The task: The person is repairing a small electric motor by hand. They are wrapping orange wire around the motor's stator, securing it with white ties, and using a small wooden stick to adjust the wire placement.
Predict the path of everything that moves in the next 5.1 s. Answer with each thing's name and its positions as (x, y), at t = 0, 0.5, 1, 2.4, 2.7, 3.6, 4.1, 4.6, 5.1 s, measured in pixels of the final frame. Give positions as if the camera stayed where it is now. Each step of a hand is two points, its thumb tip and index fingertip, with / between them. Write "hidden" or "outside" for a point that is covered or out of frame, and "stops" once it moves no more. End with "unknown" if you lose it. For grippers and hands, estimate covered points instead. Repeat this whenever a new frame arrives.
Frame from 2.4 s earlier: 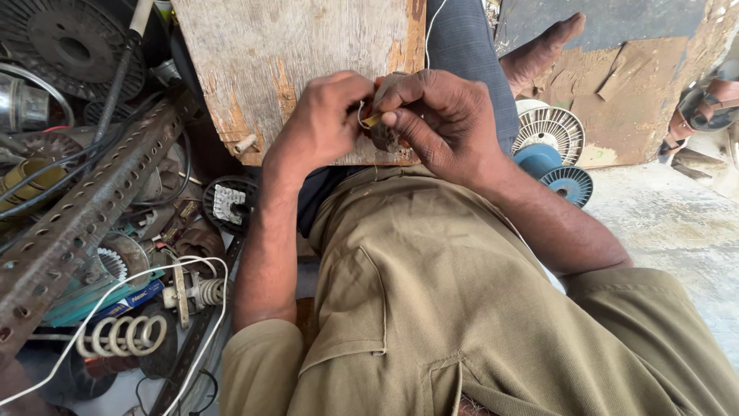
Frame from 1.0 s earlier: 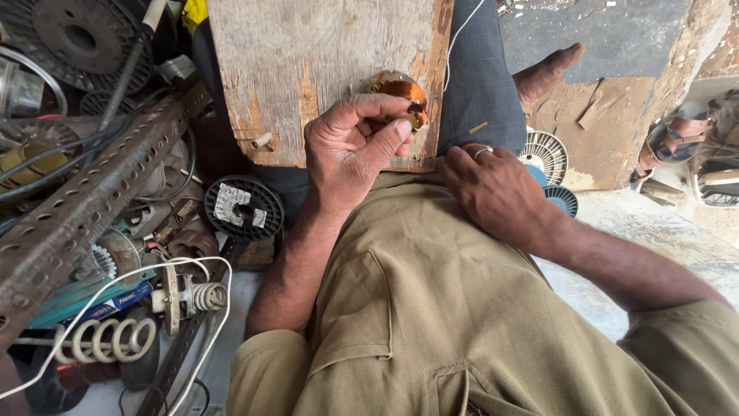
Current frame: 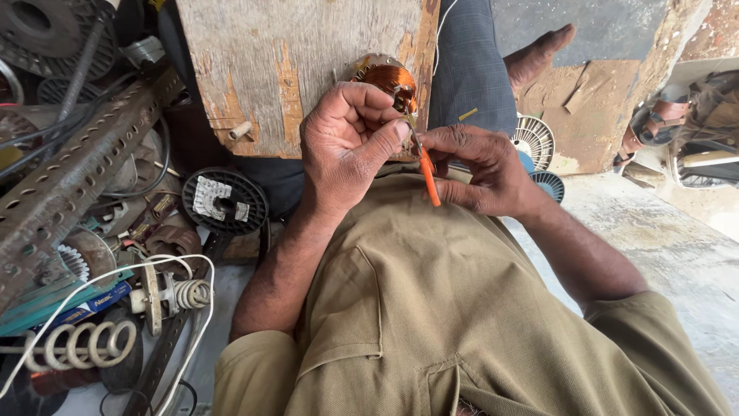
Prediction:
orange-handled scissors: (426, 168) (447, 164) (481, 189) (458, 168) (451, 174) (453, 176) (467, 169) (444, 178) (444, 178)
small yellow insulation strip: (409, 129) (416, 143) (424, 157) (420, 142) (420, 135) (420, 139) (399, 134) (426, 165) (416, 166)
left hand: (400, 126)/(386, 105) (389, 129)/(386, 110) (425, 179)/(429, 176) (410, 139)/(405, 106) (412, 134)/(388, 81) (412, 135)/(390, 79) (395, 137)/(392, 103) (414, 171)/(412, 162) (406, 170)/(401, 156)
right hand: (434, 193)/(422, 141) (462, 183)/(454, 146) (445, 168)/(429, 145) (464, 203)/(446, 158) (454, 209)/(435, 159) (451, 208)/(432, 162) (470, 193)/(459, 159) (427, 177)/(424, 161) (419, 175)/(420, 155)

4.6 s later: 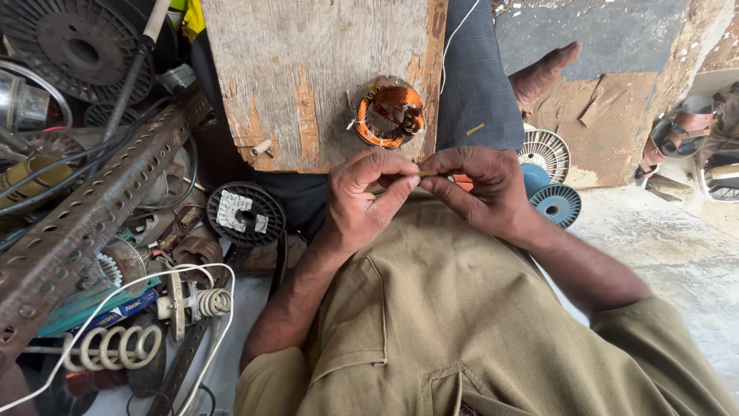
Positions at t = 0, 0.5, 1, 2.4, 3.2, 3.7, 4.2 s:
motor stator with copper windings: (388, 112) (388, 112) (388, 112) (438, 108) (432, 112) stops
small yellow insulation strip: (426, 173) (417, 174) (412, 152) hidden hidden hidden hidden
left hand: (415, 180)/(413, 170) (408, 179)/(402, 165) (396, 168)/(342, 81) (401, 131)/(413, 95) (393, 135)/(412, 94) stops
right hand: (427, 185)/(425, 170) (420, 183)/(421, 164) (421, 156)/(422, 143) (424, 142)/(431, 117) (442, 162)/(431, 138) (439, 160)/(426, 138) (430, 163)/(416, 144)

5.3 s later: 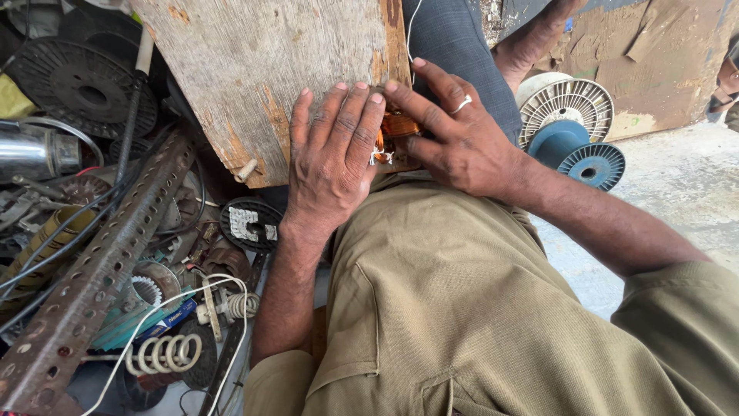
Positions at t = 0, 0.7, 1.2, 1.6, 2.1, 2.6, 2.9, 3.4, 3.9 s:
motor stator with copper windings: (388, 128) (393, 126) (395, 132) (394, 132) (392, 122) (388, 121) (388, 119) (394, 116) (382, 110)
left hand: (371, 151)/(376, 99) (386, 163)/(379, 91) (380, 167)/(395, 86) (358, 136)/(349, 82) (384, 152)/(358, 115) (387, 146)/(363, 107) (385, 147)/(364, 109) (385, 144)/(371, 111) (365, 140)/(351, 108)
right hand: (418, 154)/(412, 139) (412, 151)/(400, 133) (420, 127)/(412, 95) (423, 119)/(416, 101) (422, 109)/(414, 95) (437, 172)/(406, 144) (436, 161)/(405, 141) (420, 159)/(401, 143) (403, 157)/(407, 138)

